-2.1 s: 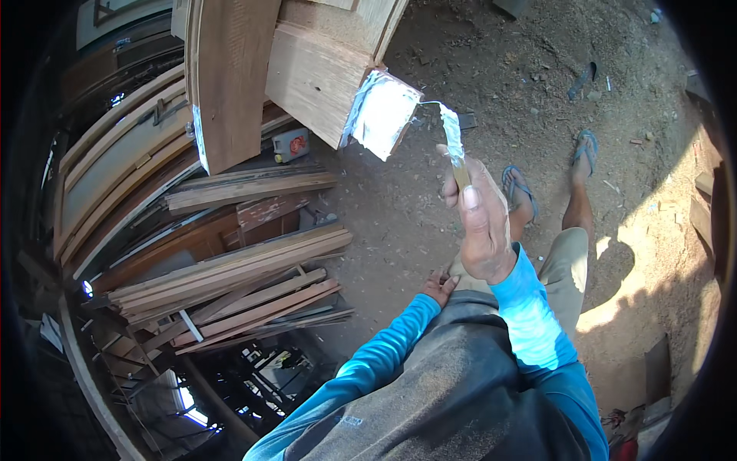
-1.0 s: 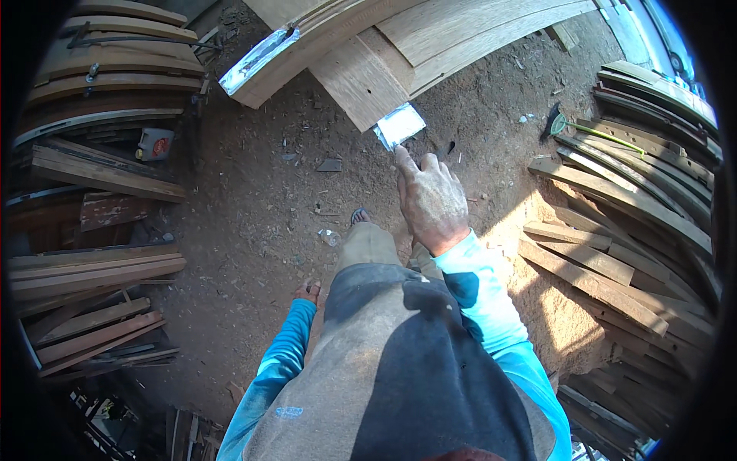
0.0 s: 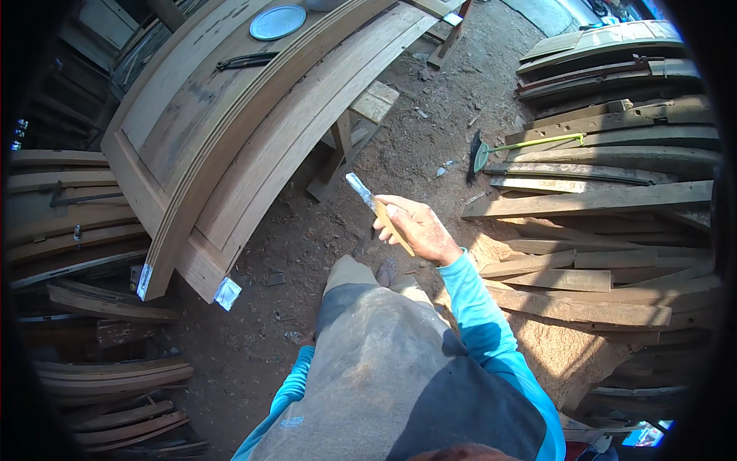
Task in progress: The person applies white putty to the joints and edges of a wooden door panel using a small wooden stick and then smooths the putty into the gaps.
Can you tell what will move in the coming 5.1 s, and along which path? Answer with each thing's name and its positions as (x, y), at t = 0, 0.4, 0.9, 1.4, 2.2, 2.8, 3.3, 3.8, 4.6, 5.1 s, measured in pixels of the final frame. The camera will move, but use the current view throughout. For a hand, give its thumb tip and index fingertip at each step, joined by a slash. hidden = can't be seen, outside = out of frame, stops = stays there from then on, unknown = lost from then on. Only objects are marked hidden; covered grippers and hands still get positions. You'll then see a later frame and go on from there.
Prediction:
small wooden spreader stick: (379, 211) (454, 106) (442, 64) (439, 38) (443, 26) (444, 27) (434, 26) (437, 30) (421, 33) (438, 23)
left hand: (320, 334)/(315, 329) (340, 207)/(331, 194) (380, 70)/(386, 40) (399, 59)/(383, 26) (388, 65)/(376, 30) (382, 68)/(374, 30) (383, 68)/(374, 31) (383, 65)/(373, 30) (385, 64)/(376, 30) (379, 65)/(366, 28)
right hand: (392, 208)/(375, 202) (461, 100)/(449, 100) (449, 62)/(439, 57) (442, 44)/(436, 36) (442, 35)/(444, 27) (445, 37)/(444, 30) (438, 34)/(437, 27) (432, 37)/(448, 31) (418, 44)/(431, 34) (428, 32)/(445, 26)

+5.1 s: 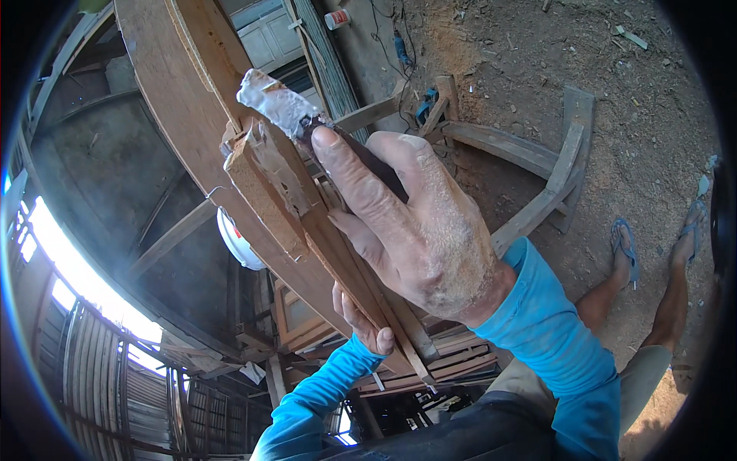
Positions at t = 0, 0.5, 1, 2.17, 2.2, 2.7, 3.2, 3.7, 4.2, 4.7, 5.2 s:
small wooden spreader stick: (320, 134) (318, 210) (306, 236) (347, 236) (340, 228) (345, 243) (307, 218) (298, 209) (425, 270) (278, 448) (240, 238)
right hand: (355, 219)/(322, 136) (355, 260)/(330, 203) (351, 297)/(316, 239) (372, 276)/(351, 233) (373, 269)/(352, 226) (368, 280)/(353, 233) (355, 258)/(322, 213) (346, 249)/(308, 203) (439, 320)/(421, 245) outside/(283, 453) (225, 231)/(233, 227)

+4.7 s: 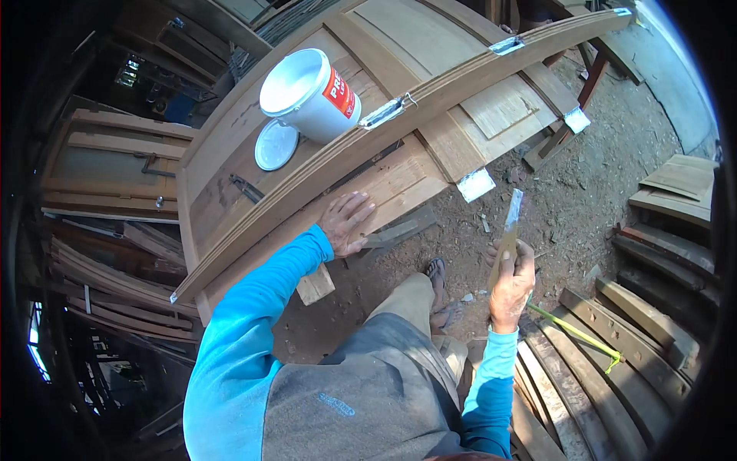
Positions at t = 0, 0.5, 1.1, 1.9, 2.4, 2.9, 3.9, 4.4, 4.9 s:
small wooden spreader stick: (508, 240) (299, 82) (284, 98) (348, 48) (587, 157) (561, 132) (539, 133) (552, 130) (563, 136)
left hand: (361, 241)/(371, 206) (387, 242)/(383, 199) (381, 246)/(376, 206) (394, 211)/(387, 182) (497, 112)/(494, 87) (496, 108)/(479, 97) (497, 105)/(476, 92) (501, 91)/(473, 101) (481, 95)/(453, 104)
right hand: (507, 253)/(510, 240) (308, 68)/(305, 71) (289, 84)/(297, 83) (360, 58)/(352, 56) (590, 174)/(589, 156) (558, 152)/(561, 135) (526, 159)/(552, 138) (548, 150)/(554, 134) (559, 154)/(564, 138)

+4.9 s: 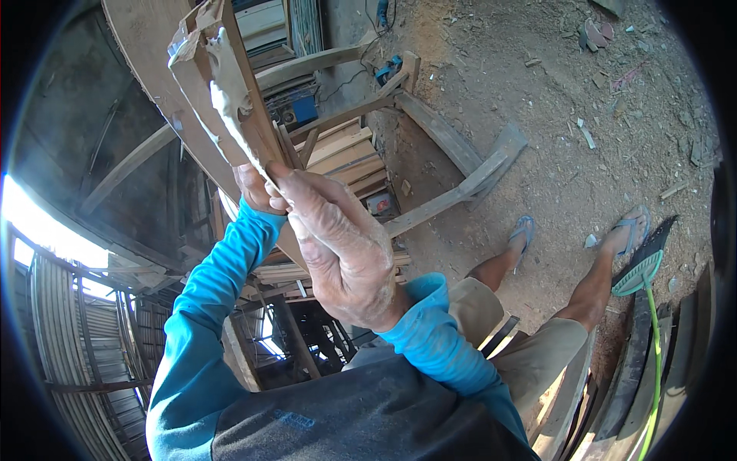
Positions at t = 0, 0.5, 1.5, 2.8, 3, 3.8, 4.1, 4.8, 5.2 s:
small wooden spreader stick: (263, 171) (244, 122) (282, 113) (312, 164) (361, 166) (198, 209) (233, 201) (220, 195) (226, 199)
left hand: (243, 165)/(283, 142) (247, 163)/(290, 137) (241, 151)/(287, 133) (256, 150)/(246, 101) (268, 143)/(248, 100) (250, 229)/(257, 222) (252, 223)/(266, 207) (336, 316)/(354, 298) (333, 309)/(352, 289)
right hand: (297, 218)/(277, 161) (275, 177)/(245, 120) (312, 171)/(292, 108) (316, 162)/(303, 119) (369, 209)/(363, 123) (189, 234)/(194, 215) (227, 199)/(228, 195) (215, 204)/(225, 184) (232, 209)/(237, 191)

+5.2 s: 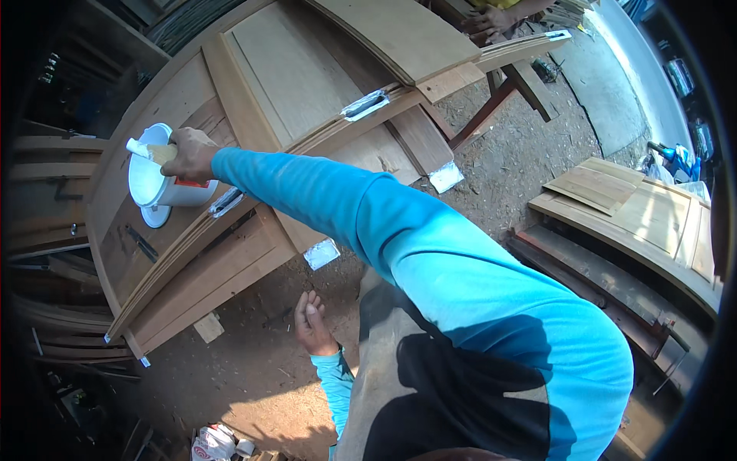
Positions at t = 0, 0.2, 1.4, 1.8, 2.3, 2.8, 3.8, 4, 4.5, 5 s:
small wooden spreader stick: (159, 153) (152, 117) (508, 102) (466, 102) (476, 95) (464, 102) (472, 95) (468, 97) (464, 105) (475, 97)
left hand: (306, 305)/(302, 293) (303, 281)/(300, 267) (391, 129)/(374, 125) (406, 165)/(395, 158) (408, 191)/(395, 183) (379, 41)/(338, 53) (396, 41)/(362, 52) (393, 40)/(359, 53) (383, 40)/(351, 58) (378, 42)/(347, 60)
right hand: (167, 172)/(176, 154) (156, 141)/(164, 131) (524, 115)/(507, 100) (497, 122)/(475, 100) (497, 118)/(480, 96) (482, 129)/(470, 104) (498, 121)/(481, 97) (502, 110)/(474, 90) (496, 100)/(470, 98) (501, 90)/(478, 89)

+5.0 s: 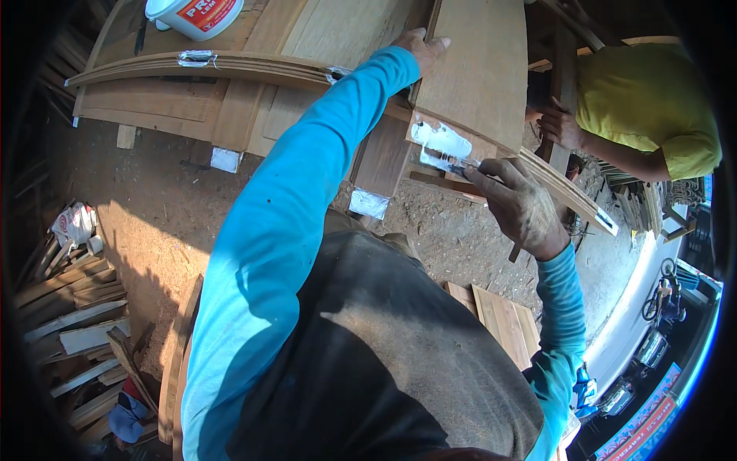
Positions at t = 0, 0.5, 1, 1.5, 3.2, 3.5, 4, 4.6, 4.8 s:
small wooden spreader stick: (461, 171) (450, 152) (460, 160) (475, 171) outside outside (483, 190) (473, 176) (478, 175)
left hand: (451, 42)/(415, 30) (443, 39)/(410, 25) (448, 46)/(418, 29) (455, 46)/(422, 33) (201, 153)/(202, 134) (228, 136)/(231, 111) (352, 112)/(359, 81) (430, 55)/(418, 26) (425, 3)/(419, 17)
right hand: (493, 192)/(470, 169) (457, 195)/(461, 156) (462, 197)/(471, 168) (464, 209)/(481, 183) outside outside (476, 219)/(492, 195) (463, 216)/(477, 188) (463, 209)/(479, 182)

